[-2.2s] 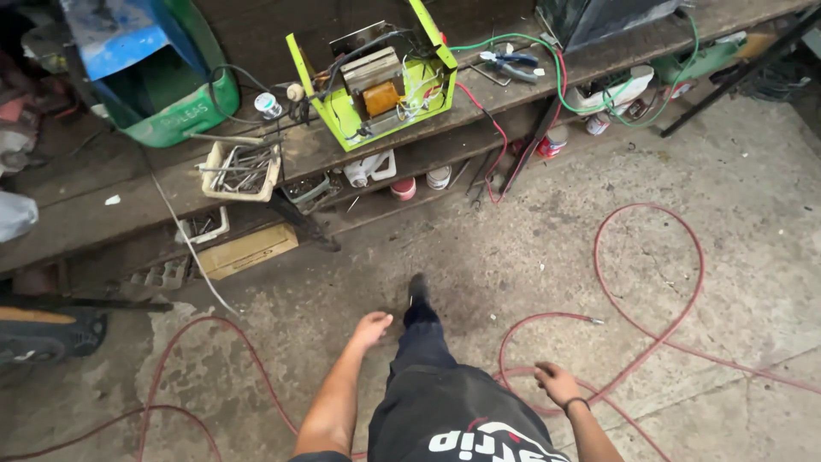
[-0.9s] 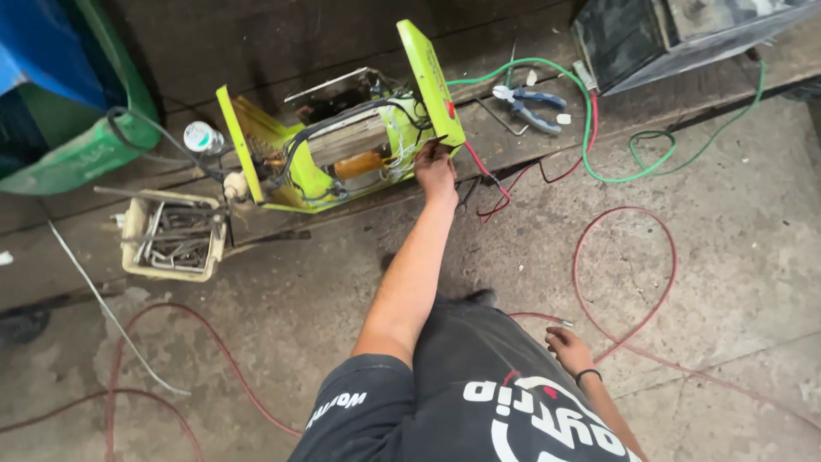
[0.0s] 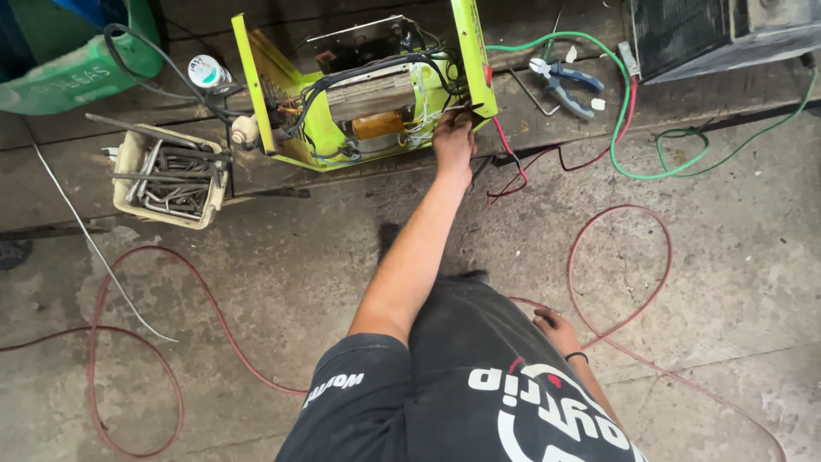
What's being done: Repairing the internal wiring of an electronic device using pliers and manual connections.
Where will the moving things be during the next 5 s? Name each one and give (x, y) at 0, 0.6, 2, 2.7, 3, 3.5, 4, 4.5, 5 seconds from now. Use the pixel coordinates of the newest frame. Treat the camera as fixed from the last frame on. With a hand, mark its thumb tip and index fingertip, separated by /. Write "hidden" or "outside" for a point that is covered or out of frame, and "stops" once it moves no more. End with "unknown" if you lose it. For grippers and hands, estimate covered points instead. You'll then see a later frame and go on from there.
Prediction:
white twisted wires: (421, 128) (418, 128) (434, 132) (437, 130) (439, 131) (434, 131) (439, 129) (437, 122) (432, 119)
left hand: (465, 122)/(466, 109) (468, 121)/(467, 114) (430, 152)/(429, 142) (421, 157)/(433, 140) (430, 162)/(427, 135) (429, 166)/(430, 129) (436, 167)/(428, 130) (436, 162)/(436, 132) (444, 136)/(445, 119)
right hand: (534, 317)/(534, 309) (535, 313)/(535, 305) (456, 136)/(451, 136) (455, 130)/(448, 134) (436, 139)/(443, 136) (449, 154)/(445, 137) (444, 150)/(449, 135) (426, 145)/(440, 125) (428, 142)/(436, 122)

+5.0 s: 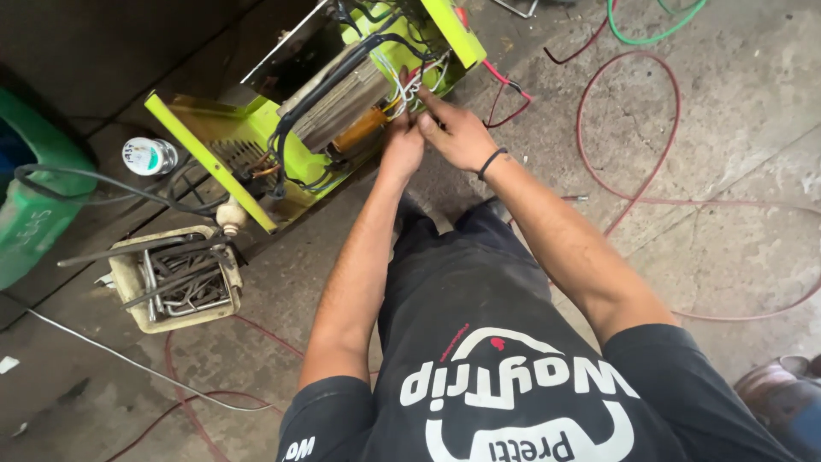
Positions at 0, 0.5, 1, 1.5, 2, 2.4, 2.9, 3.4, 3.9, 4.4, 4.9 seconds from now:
white twisted wires: (410, 87) (414, 97) (418, 100) (407, 106) (404, 105) (416, 101) (415, 93) (422, 105) (420, 94) (414, 92) (410, 107)
left hand: (434, 101)/(423, 79) (424, 132)/(410, 110) (425, 146)/(411, 95) (424, 137)/(415, 104) (428, 143)/(410, 103) (426, 153)/(413, 91) (432, 141)/(403, 92) (431, 133)/(421, 114) (424, 101)/(418, 86) (422, 97)/(428, 100) (424, 112)/(422, 102)
right hand: (421, 118)/(417, 89) (441, 123)/(437, 105) (428, 101)/(426, 96) (420, 108)/(426, 109) (424, 102)/(426, 111) (427, 98)/(429, 106) (427, 104)/(429, 105) (421, 98)/(421, 98) (424, 99)/(426, 103) (428, 99)/(425, 103) (446, 112)/(449, 127)

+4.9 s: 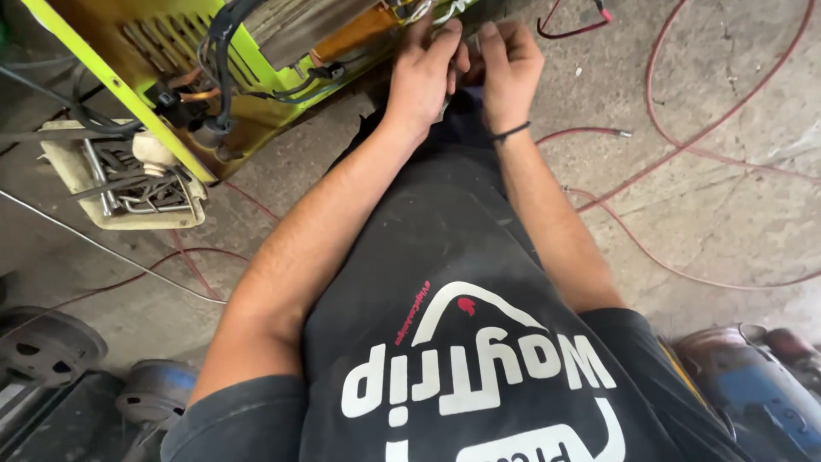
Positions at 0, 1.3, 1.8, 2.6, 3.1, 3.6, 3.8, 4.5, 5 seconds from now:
white twisted wires: (439, 10) (451, 1) outside outside outside outside outside hidden hidden
left hand: (457, 23)/(458, 5) (458, 59)/outside (449, 68)/outside (474, 70)/outside (473, 64)/outside (449, 7)/(456, 44) outside/(451, 37) (467, 24)/(471, 57) (471, 27)/(472, 63)
right hand: (489, 25)/(487, 48) outside/(460, 19) (449, 5)/(452, 7) (476, 18)/(477, 22) (471, 16)/(469, 29) (469, 13)/(469, 40) (469, 19)/(471, 13) (474, 23)/(475, 38) (472, 18)/(475, 41)

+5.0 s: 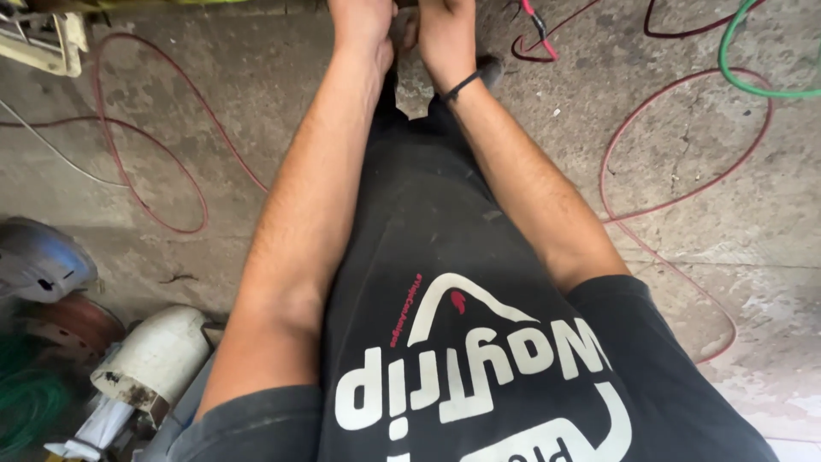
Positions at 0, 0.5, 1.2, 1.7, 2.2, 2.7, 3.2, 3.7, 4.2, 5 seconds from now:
left hand: outside/(390, 23) outside (402, 5)/outside (402, 11)/(392, 10) outside outside outside outside outside (382, 23)/outside
right hand: outside/(411, 7) outside outside outside outside outside outside outside outside outside

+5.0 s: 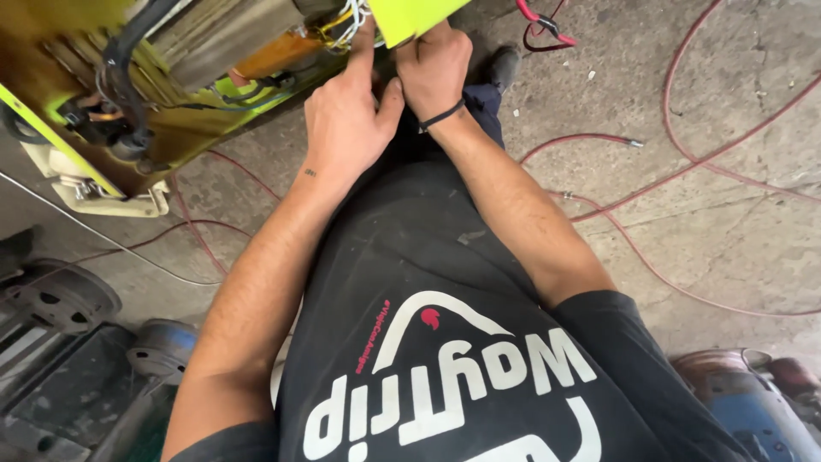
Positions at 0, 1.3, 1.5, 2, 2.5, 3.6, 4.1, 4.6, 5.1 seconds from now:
white twisted wires: (357, 18) (402, 26) (403, 25) (412, 29) (417, 24) hidden hidden hidden hidden
left hand: (395, 86)/(363, 12) (390, 90)/(381, 6) (391, 97)/(378, 19) (397, 102)/(383, 24) (398, 101)/(389, 21) (408, 76)/(406, 84) (431, 75)/(429, 86) (402, 87)/(402, 94) (415, 42)/(415, 19)
right hand: (408, 27)/(421, 42) (430, 29)/(410, 18) (428, 29)/(411, 39) (445, 34)/(449, 53) (451, 33)/(461, 55) (412, 60)/(414, 19) (397, 70)/(395, 54) (422, 29)/(419, 34) (409, 29)/(409, 7)

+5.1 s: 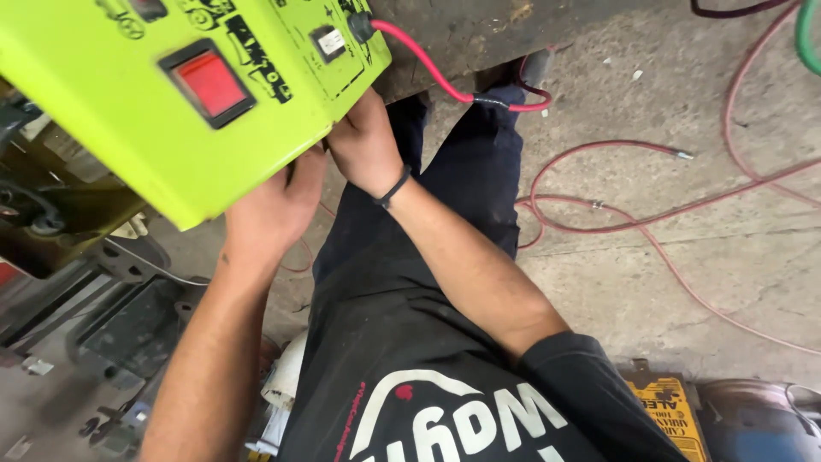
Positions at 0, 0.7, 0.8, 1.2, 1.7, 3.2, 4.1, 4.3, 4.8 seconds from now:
white twisted wires: hidden hidden hidden hidden hidden (349, 91) (353, 88) (360, 91) (365, 94)
left hand: (305, 135)/(308, 108) (298, 143)/(306, 142) (298, 140)/(305, 145) (298, 139)/(310, 138) (303, 132)/(304, 151) (335, 150)/(311, 88) (315, 91)/(347, 111) (322, 92)/(342, 109) (327, 111)/(349, 120)
right hand: (328, 97)/(325, 76) (311, 92)/(313, 65) (313, 95)/(316, 66) (324, 119)/(333, 80) (323, 96)/(321, 101) (357, 91)/(360, 67) (373, 102)/(356, 80) (373, 107)/(365, 105) (381, 107)/(382, 106)

